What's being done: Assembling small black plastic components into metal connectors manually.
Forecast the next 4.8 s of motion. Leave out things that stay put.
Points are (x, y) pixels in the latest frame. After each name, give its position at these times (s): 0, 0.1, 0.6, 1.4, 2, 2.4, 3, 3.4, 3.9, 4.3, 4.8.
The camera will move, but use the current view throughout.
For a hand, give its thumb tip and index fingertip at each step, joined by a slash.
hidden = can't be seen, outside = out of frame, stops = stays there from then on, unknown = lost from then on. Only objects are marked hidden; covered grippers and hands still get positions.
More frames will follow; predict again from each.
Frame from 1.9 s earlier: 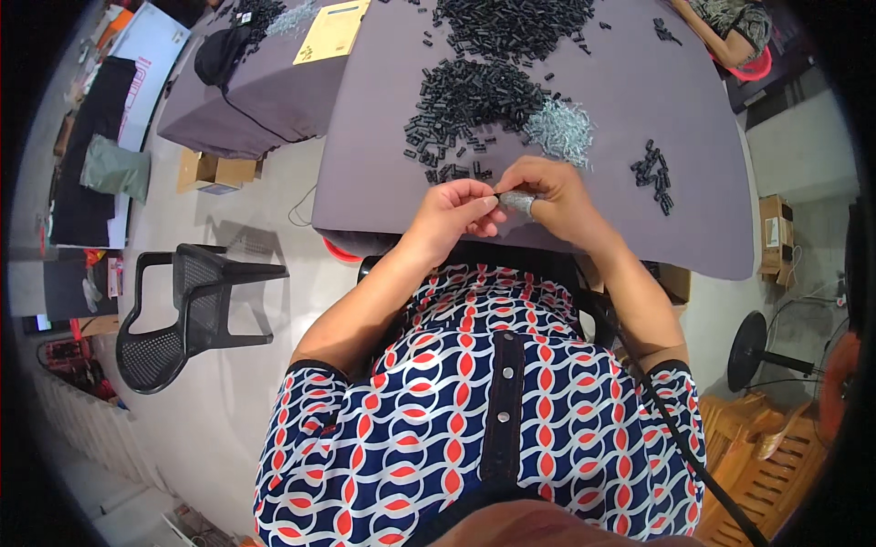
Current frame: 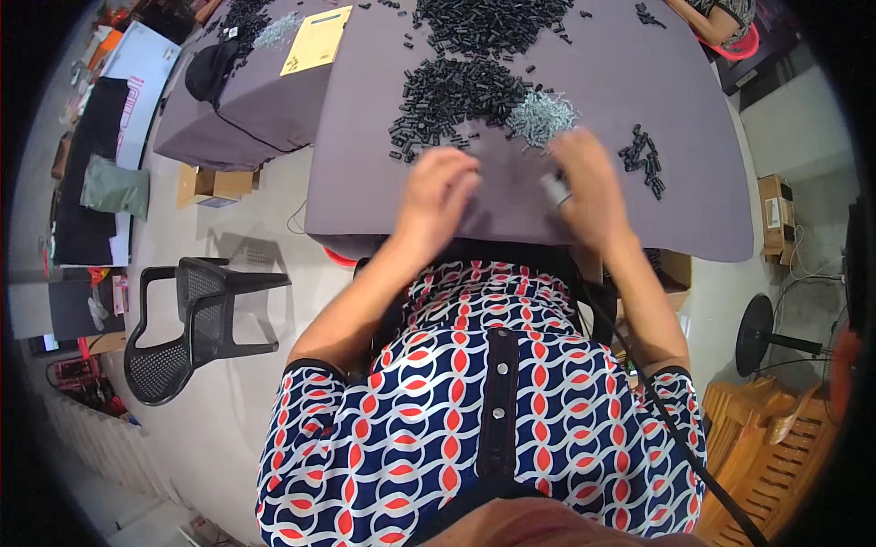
small black plastic connector: hidden hidden hidden hidden (486, 169) (490, 173) (477, 213) (462, 187) (479, 188) (482, 189) (485, 202)
left hand: (471, 182)/(476, 176) (445, 165)/(448, 152) (459, 168)/(457, 159) (426, 150)/(430, 145) (481, 178)/(480, 168) (485, 182)/(487, 168) (471, 220)/(474, 213) (456, 193)/(462, 185) (472, 195)/(480, 188) (477, 194)/(482, 189) (482, 205)/(488, 200)
right hand: (552, 185)/(557, 150) (602, 167)/(613, 132) (540, 158)/(531, 146) (533, 182)/(533, 170) (515, 174)/(507, 163) (516, 180)/(508, 168) (500, 199)/(495, 192) (492, 184)/(486, 170) (490, 191)/(487, 183) (505, 190)/(493, 181) (510, 201)/(492, 193)

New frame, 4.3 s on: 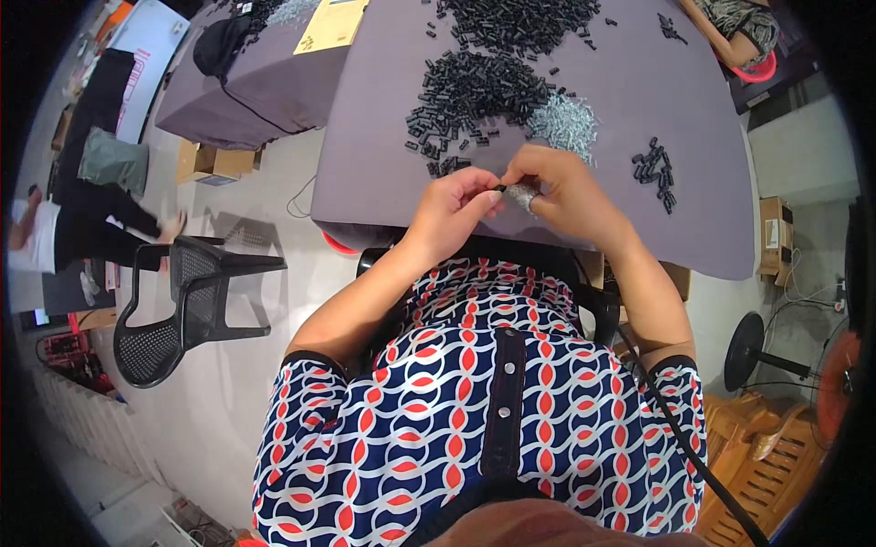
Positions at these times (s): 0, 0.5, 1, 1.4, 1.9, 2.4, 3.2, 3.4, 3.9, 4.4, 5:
left hand: (494, 193)/(499, 188) (497, 204)/(504, 200) (498, 191)/(503, 182) (505, 193)/(510, 191) (502, 194)/(513, 195) (472, 174)/(472, 151) (446, 180)/(453, 162) (447, 178)/(454, 161) (443, 180)/(448, 162) (444, 182)/(446, 173) (456, 166)/(457, 155)
right hand: (524, 192)/(512, 182) (527, 203)/(510, 194) (531, 209)/(515, 152) (509, 204)/(495, 165) (509, 209)/(492, 175) (583, 169)/(593, 135) (582, 174)/(571, 140) (575, 178)/(563, 150) (557, 181)/(549, 165) (550, 188)/(549, 174) (533, 190)/(529, 182)

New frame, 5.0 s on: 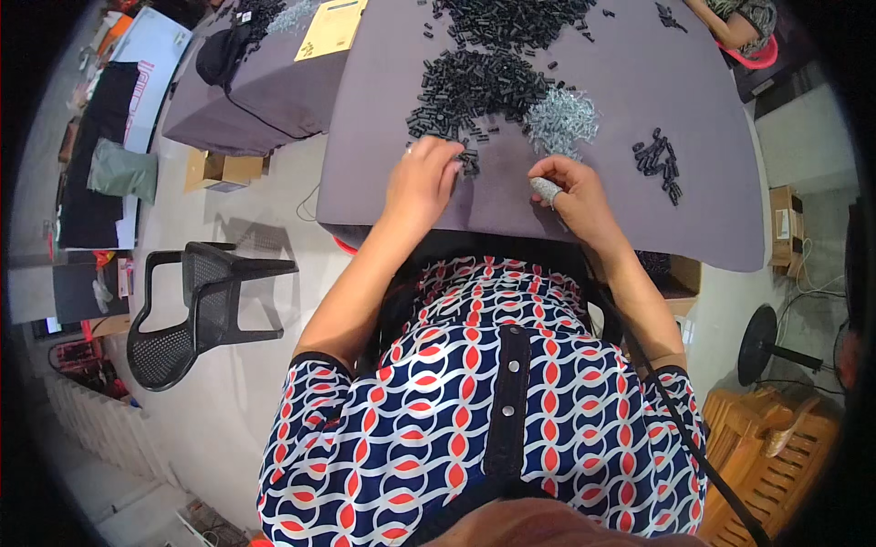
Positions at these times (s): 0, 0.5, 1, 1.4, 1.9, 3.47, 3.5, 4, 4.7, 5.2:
small black plastic connector: hidden (473, 148) (501, 192) (506, 224) (505, 228) (498, 184) (497, 184) (493, 195) (500, 181) (502, 182)
left hand: (458, 165)/(459, 154) (465, 151)/(464, 148) (494, 196)/(500, 189) (498, 227)/(505, 224) (498, 233)/(501, 229) (486, 185)/(494, 182) (486, 185)/(494, 183) (486, 197)/(493, 191) (491, 183)/(498, 181) (490, 182)/(501, 179)
right hand: (537, 186)/(532, 178) (533, 182)/(528, 174) (521, 200)/(515, 188) (519, 230)/(515, 222) (512, 230)/(510, 218) (504, 176)/(498, 169) (504, 176)/(499, 169) (508, 194)/(501, 188) (529, 198)/(513, 150) (508, 200)/(487, 165)

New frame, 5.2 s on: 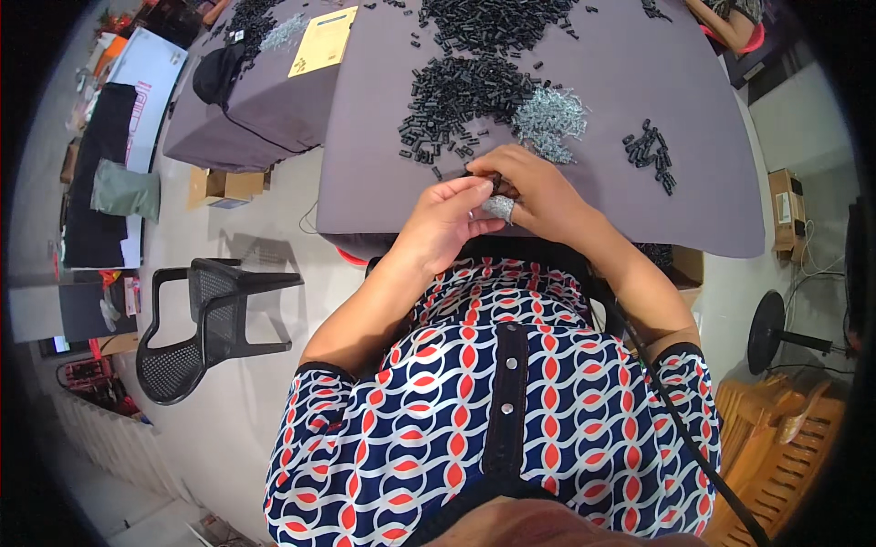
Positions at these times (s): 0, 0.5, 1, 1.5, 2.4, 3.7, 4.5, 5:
small black plastic connector: (494, 182) (489, 182) (494, 196) (510, 201) (504, 199) hidden hidden hidden
left hand: (481, 183)/(493, 180) (486, 189)/(501, 182) (484, 192)/(503, 198) (498, 195)/(521, 204) (490, 196)/(507, 198) (455, 174)/(455, 163) (456, 145)/(455, 136) (469, 187)/(471, 174)
right hand: (501, 200)/(478, 167) (503, 176)/(492, 162) (501, 189)/(499, 187) (514, 189)/(503, 189) (496, 214)/(487, 188) (606, 162)/(619, 127) (530, 168)/(513, 150) (549, 178)/(532, 153)

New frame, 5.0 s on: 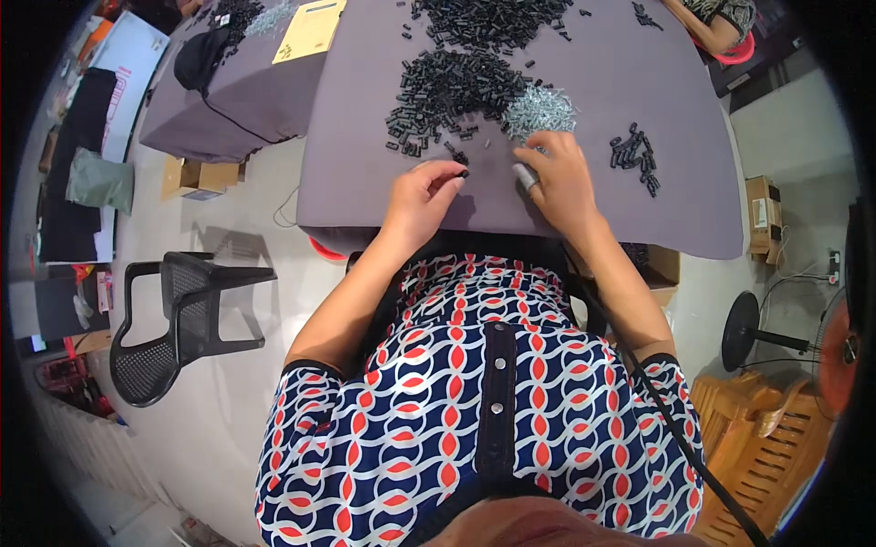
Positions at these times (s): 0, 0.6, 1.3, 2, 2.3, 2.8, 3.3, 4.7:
small black plastic connector: (463, 174) (467, 180) (465, 175) (493, 217) (461, 176) (460, 176) (469, 189) (475, 171)
left hand: (458, 182)/(460, 169) (463, 187)/(467, 177) (459, 170)/(472, 181) (481, 211)/(490, 217) (448, 185)/(456, 179) (447, 182)/(452, 177) (464, 197)/(469, 189) (462, 168)/(471, 161)
right hand: (538, 177)/(523, 151) (541, 188)/(532, 171) (542, 173)/(534, 157) (500, 223)/(503, 213) (507, 157)/(487, 135) (507, 153)/(497, 141) (488, 190)/(483, 186) (486, 180)/(478, 160)

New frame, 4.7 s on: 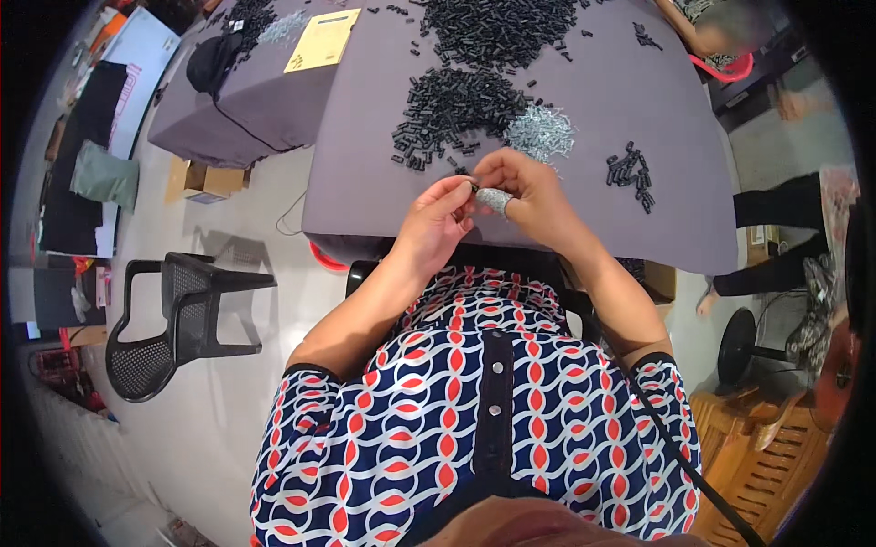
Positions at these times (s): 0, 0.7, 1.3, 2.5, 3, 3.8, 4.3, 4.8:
small black plastic connector: (474, 187) (475, 194) (457, 204) (475, 198) (478, 215) (499, 184) (496, 201) (495, 188)
left hand: (461, 184)/(471, 177) (466, 192)/(476, 188) (445, 204)/(451, 204) (466, 202)/(473, 197) (468, 213)/(478, 211) (499, 194)/(500, 195) (495, 204)/(495, 197) (489, 200)/(489, 196)
right hand: (484, 196)/(477, 177) (482, 204)/(479, 192) (481, 183)/(476, 174) (488, 198)/(480, 190) (513, 207)/(483, 200) (512, 184)/(508, 172) (508, 204)/(511, 201) (512, 214)/(510, 173)

